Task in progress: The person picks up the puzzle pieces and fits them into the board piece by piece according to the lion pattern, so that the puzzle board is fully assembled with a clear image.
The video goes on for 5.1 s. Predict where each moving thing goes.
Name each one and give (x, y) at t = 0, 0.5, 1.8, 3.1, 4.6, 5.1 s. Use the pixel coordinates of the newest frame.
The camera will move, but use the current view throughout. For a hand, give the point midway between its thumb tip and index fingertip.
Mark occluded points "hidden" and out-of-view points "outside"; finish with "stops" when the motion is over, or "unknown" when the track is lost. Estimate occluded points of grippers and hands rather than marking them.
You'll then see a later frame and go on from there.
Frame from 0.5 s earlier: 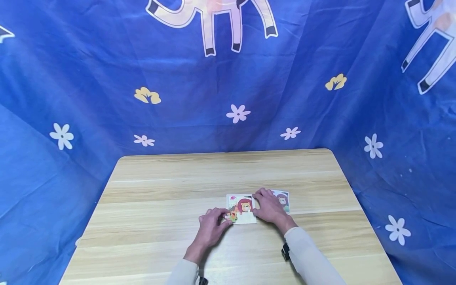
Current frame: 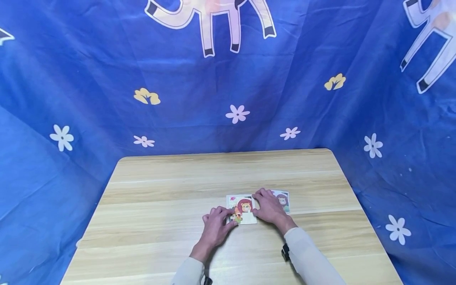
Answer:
green and red corner puzzle piece: hidden hidden hidden (217, 216) (226, 214) (237, 216)
left hand: (224, 219) (228, 218) (227, 219) (205, 217) (216, 214) (226, 214)

